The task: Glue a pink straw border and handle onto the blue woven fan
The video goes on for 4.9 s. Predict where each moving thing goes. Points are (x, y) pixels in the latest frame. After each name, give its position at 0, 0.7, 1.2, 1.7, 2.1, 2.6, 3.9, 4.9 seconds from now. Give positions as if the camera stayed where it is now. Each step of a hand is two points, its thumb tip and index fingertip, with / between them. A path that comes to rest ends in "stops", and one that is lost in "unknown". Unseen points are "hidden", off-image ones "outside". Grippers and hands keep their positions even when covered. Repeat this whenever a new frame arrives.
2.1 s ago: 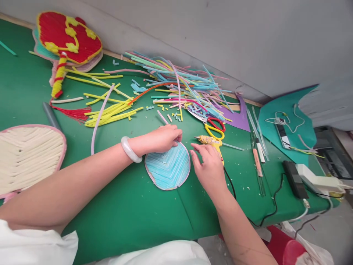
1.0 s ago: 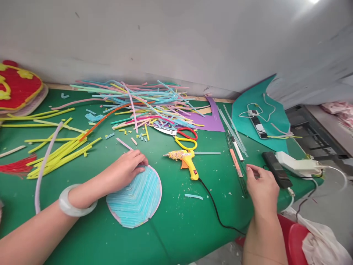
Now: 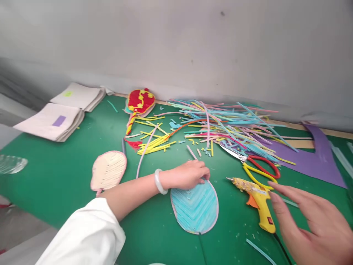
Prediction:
red and yellow scissors: (246, 160) (246, 160) (246, 160) (246, 160) (246, 160) (247, 159) (296, 215) (331, 213)
yellow glue gun: (257, 195) (257, 195) (257, 195) (257, 195) (257, 195) (257, 195) (257, 195) (307, 191)
left hand: (204, 184)/(206, 182) (203, 182)/(206, 182) (205, 181)/(207, 180) (204, 179)/(206, 179) (203, 178)/(206, 179) (204, 180)/(206, 179) (208, 184)/(211, 187) (208, 183)/(211, 185)

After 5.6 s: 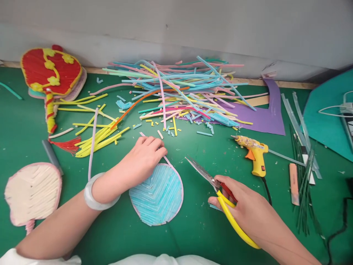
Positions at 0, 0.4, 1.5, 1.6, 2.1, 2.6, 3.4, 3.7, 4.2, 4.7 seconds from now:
blue and yellow woven fan: (157, 193) (156, 193) (156, 195) (156, 195) (156, 195) (156, 194) (156, 194) (156, 194) (181, 222) outside
red and yellow scissors: (217, 187) (212, 186) (194, 183) (193, 182) (193, 182) (198, 179) (222, 166) stops
short pink pipe cleaner piece: (154, 146) (156, 146) (156, 147) (156, 147) (155, 147) (150, 146) (146, 148) stops
left hand: (153, 153)/(164, 157) (157, 152)/(163, 157) (160, 153)/(162, 159) (160, 153)/(162, 159) (159, 153)/(161, 159) (155, 150)/(160, 155) (136, 182)/(134, 184) (128, 204)/(126, 208) (123, 223)/(120, 220) unknown
right hand: (209, 196)/(213, 187) (206, 195)/(210, 184) (192, 196)/(198, 180) (191, 195)/(197, 180) (189, 194)/(197, 177) (195, 188)/(201, 175) (210, 196)/(209, 178) (183, 203)/(187, 187) outside/(199, 230) unknown

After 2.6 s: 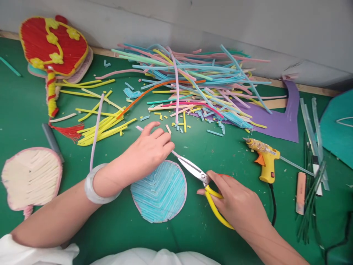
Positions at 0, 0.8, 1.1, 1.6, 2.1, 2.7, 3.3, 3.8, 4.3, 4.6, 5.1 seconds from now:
blue and yellow woven fan: (159, 190) (159, 190) (159, 190) (189, 224) outside hidden outside outside outside outside outside
red and yellow scissors: (205, 179) (229, 167) stops
left hand: (163, 145)/(167, 150) (142, 178)/(140, 180) (131, 199)/(129, 203) (128, 221)/(123, 216) unknown
right hand: (202, 189)/(207, 176) (219, 199)/(218, 180) (189, 203)/(193, 186) outside/(209, 236) unknown

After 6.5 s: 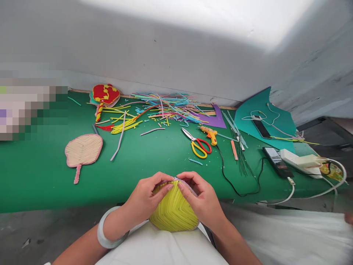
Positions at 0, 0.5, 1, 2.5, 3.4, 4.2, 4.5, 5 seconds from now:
blue and yellow woven fan: (174, 205) (174, 204) (154, 169) (161, 154) (159, 152) (157, 161) stops
left hand: (171, 185)/(174, 183) (171, 184)/(170, 169) (164, 153)/(162, 153) (163, 147)/(156, 153) (148, 149)/(153, 135) (166, 164)/(167, 150) (166, 164)/(167, 150) (162, 162)/(164, 147)
right hand: (179, 184)/(176, 179) (180, 181)/(179, 175) (199, 159)/(197, 163) (177, 154)/(175, 158) (176, 162)/(175, 163) (171, 167)/(172, 165) stops

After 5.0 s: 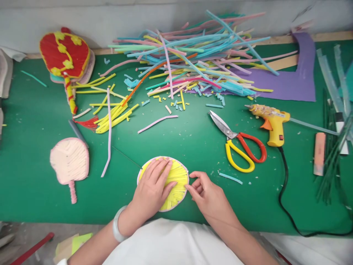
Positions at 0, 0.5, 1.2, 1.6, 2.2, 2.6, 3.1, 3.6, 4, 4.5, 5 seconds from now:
blue and yellow woven fan: (163, 183) (163, 183) (162, 185) (161, 189) stops
left hand: (173, 181)/(174, 161) (173, 181)/(175, 162) (163, 165)/(166, 157) (164, 167)/(167, 169) (165, 169)/(167, 171) (164, 168)/(167, 169) (163, 166)/(165, 170) (164, 169)/(167, 171) (164, 169)/(165, 172) (165, 170)/(165, 172) (163, 169)/(168, 165)
right hand: (187, 184)/(187, 178) (192, 168)/(187, 168) (174, 167)/(171, 168) (170, 168)/(169, 170) (172, 171)/(171, 174) (173, 170)/(171, 172) (174, 168)/(172, 171) (170, 169)/(169, 171) (171, 170)/(169, 172) (171, 170)/(169, 172) (171, 167)/(170, 168)

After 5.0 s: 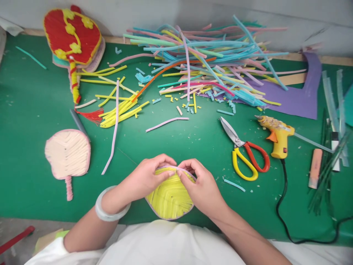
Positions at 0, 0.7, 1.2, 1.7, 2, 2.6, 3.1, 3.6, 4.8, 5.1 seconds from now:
blue and yellow woven fan: (170, 193) (176, 186) (177, 185) (177, 186) (177, 185) (176, 186) (177, 187) stops
left hand: (172, 172)/(176, 167) (176, 178)/(184, 167) (173, 179)/(182, 169) (172, 178)/(182, 168) (171, 179)/(183, 169) (174, 179)/(183, 169) (175, 180)/(184, 171) (184, 183)/(190, 170) (192, 190)/(191, 171) (190, 189)/(190, 171)
right hand: (180, 170)/(179, 171) (194, 176)/(185, 166) (194, 175)/(186, 167) (194, 175)/(187, 168) (194, 174)/(184, 164) (193, 175)/(185, 166) (197, 181)/(189, 171) (202, 181)/(196, 171) (223, 182)/(217, 174) (223, 181)/(217, 173)

